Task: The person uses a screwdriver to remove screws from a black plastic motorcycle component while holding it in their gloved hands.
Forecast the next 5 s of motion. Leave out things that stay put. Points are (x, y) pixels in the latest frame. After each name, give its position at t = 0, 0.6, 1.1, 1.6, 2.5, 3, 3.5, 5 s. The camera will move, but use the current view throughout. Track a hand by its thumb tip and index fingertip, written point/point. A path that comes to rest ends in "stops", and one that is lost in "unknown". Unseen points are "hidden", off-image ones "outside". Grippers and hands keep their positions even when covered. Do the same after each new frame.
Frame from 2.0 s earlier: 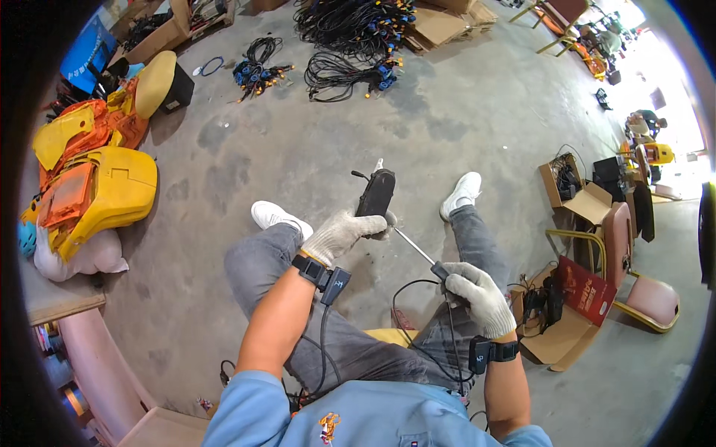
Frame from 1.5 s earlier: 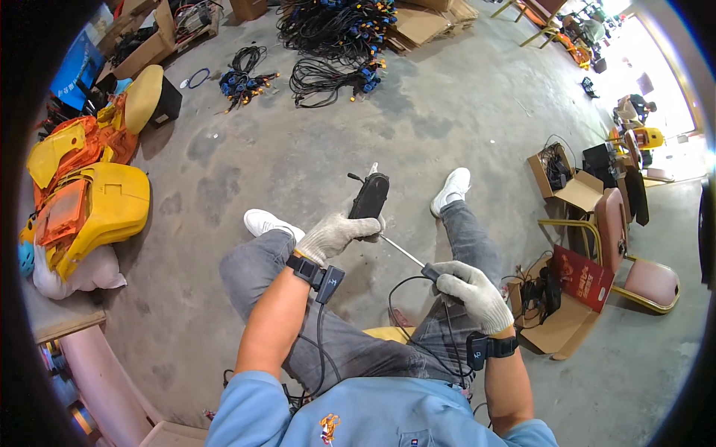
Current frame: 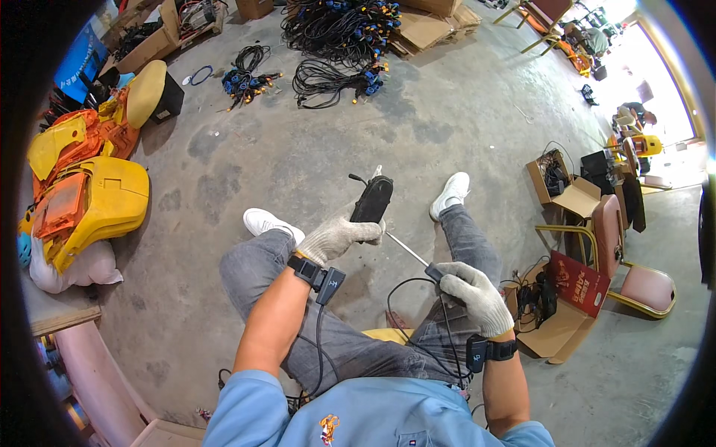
screwdriver with black and red handle: (432, 269) (430, 270) (432, 270) (431, 261) (445, 255) (425, 249) (423, 251) (408, 251)
left hand: (381, 230)/(382, 224) (381, 232)/(382, 224) (382, 235)/(383, 225) (378, 233)/(380, 224) (366, 193)/(384, 210) (355, 193)/(374, 207) (362, 195)/(378, 208) (355, 198)/(368, 208)
right hand: (445, 282)/(434, 273) (443, 286)/(435, 273) (441, 290)/(439, 266) (451, 271)/(459, 252) (465, 277)/(469, 259) (449, 271)/(454, 251) (447, 272)/(453, 251) (429, 272)/(442, 252)

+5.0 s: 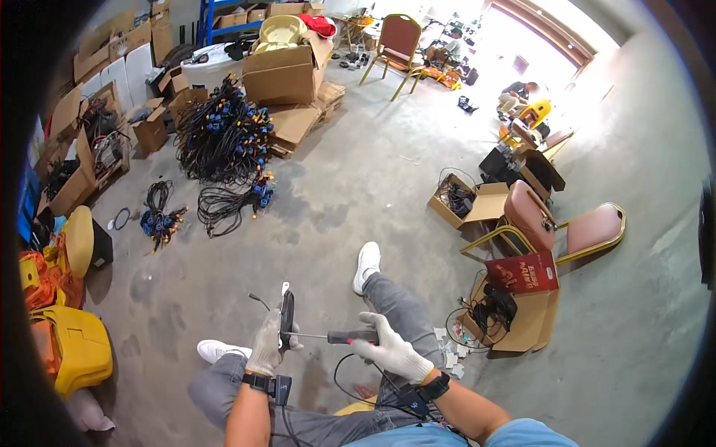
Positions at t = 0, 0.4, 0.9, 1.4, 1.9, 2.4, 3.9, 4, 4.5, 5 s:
right hand: (356, 346)/(363, 324) (353, 341)/(358, 321) (354, 342)/(358, 323) (370, 333)/(368, 325) (364, 341)/(366, 331) (364, 339)/(363, 333) (344, 354)/(334, 338) (346, 352)/(342, 345) (350, 359)/(336, 340) (349, 357)/(342, 339)

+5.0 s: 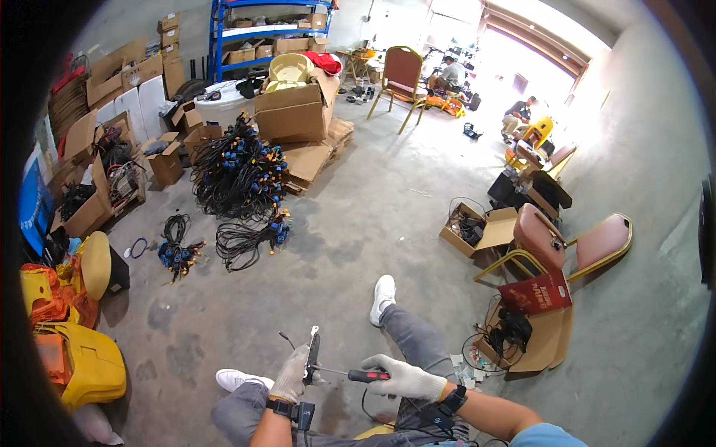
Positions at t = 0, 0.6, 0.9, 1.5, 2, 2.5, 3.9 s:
black plastic motorcycle component: (312, 356) (312, 359) (313, 362) (316, 356) (319, 353) (345, 373) (291, 351)
screwdriver with black and red handle: (351, 374) (351, 373) (351, 376) (355, 374) (372, 366) (366, 350) (366, 365)
left hand: (305, 347)/(314, 348) (304, 347)/(315, 352) (305, 351)/(315, 355) (308, 347)/(318, 346) (309, 345)/(320, 340) (348, 376)/(356, 357) (291, 337)/(290, 327)
right hand: (370, 384)/(363, 367) (372, 383)/(356, 368) (367, 386)/(354, 372) (374, 381)/(361, 369) (385, 369)/(374, 367) (365, 361)/(358, 338) (360, 358)/(360, 365)

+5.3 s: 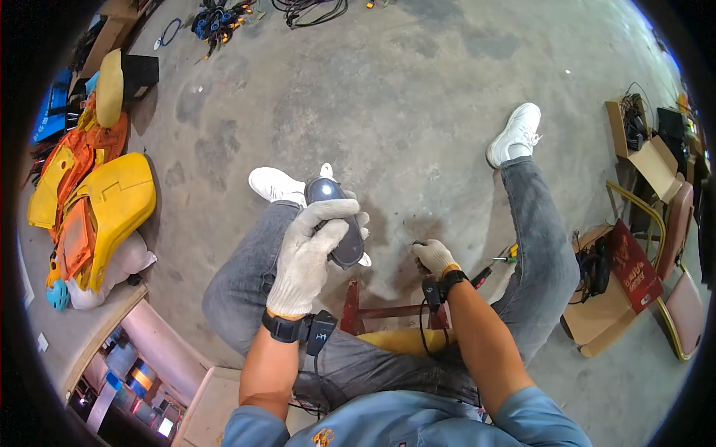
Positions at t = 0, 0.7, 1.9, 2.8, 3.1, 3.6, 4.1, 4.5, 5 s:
black plastic motorcycle component: (336, 221) (372, 236) (378, 240) (382, 237) (384, 237) (390, 238) (383, 243) (385, 243) (389, 241)
screwdriver with black and red handle: (422, 257) (448, 305) (455, 319) (457, 318) (460, 317) (461, 317) (463, 311) (464, 303) (468, 294)
left hand: (337, 220)/(350, 204) (378, 250)/(399, 224) (395, 255)/(406, 248) (394, 254)/(404, 250) (393, 256)/(403, 252) (396, 261)/(405, 254) (389, 266)/(395, 258) (392, 263)/(397, 256) (399, 260)/(403, 253)
right hand: (413, 247)/(416, 258) (461, 320)/(448, 297) (455, 351)/(465, 312) (461, 348)/(470, 310) (464, 345)/(473, 308) (467, 345)/(471, 310) (483, 336)/(494, 307) (486, 326)/(497, 297) (492, 312)/(507, 279)

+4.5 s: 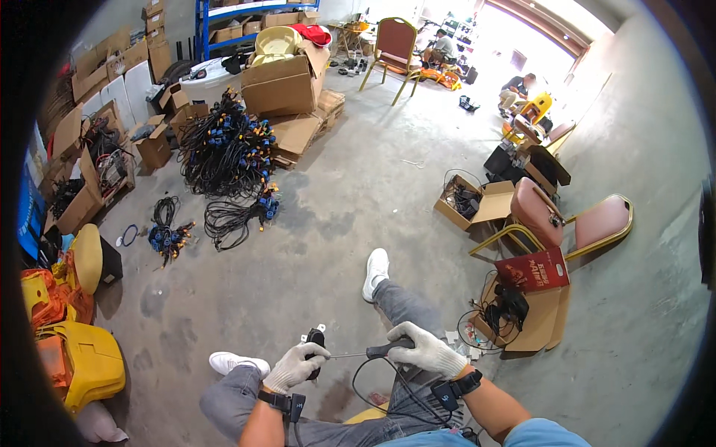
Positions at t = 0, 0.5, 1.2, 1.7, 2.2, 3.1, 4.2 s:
screwdriver with black and red handle: (370, 352) (372, 349) (371, 352) (369, 352) (373, 353) (386, 334) (374, 335)
left hand: (324, 361)/(326, 360) (328, 360)/(330, 359) (325, 358)/(329, 358) (324, 358)/(327, 357) (329, 362)/(334, 358) (320, 344)/(313, 316) (326, 348)/(313, 310)
right hand: (391, 354)/(391, 341) (389, 345)/(393, 332) (393, 355)/(392, 334) (391, 356)/(390, 335) (394, 360)/(393, 344) (411, 336)/(408, 327) (399, 345)/(395, 331)

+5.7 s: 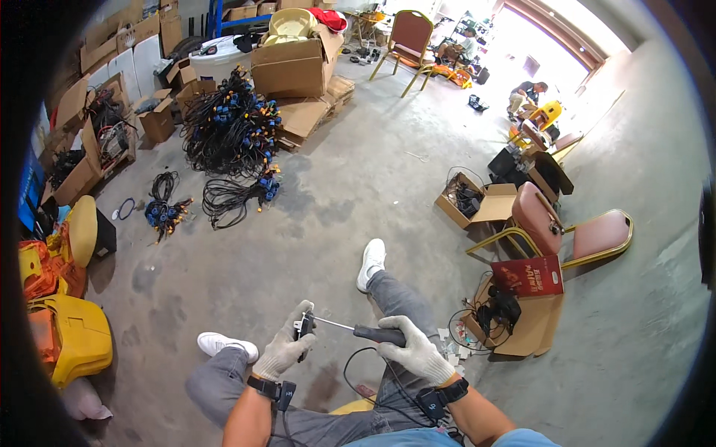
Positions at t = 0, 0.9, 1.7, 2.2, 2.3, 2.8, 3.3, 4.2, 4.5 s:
right hand: (380, 348)/(383, 325) (383, 339)/(390, 312) (390, 325)/(394, 309) (386, 328)/(391, 310) (387, 326)/(392, 309) (388, 326)/(393, 308) (387, 327)/(393, 309) (390, 323)/(392, 311) (391, 318)/(393, 309)

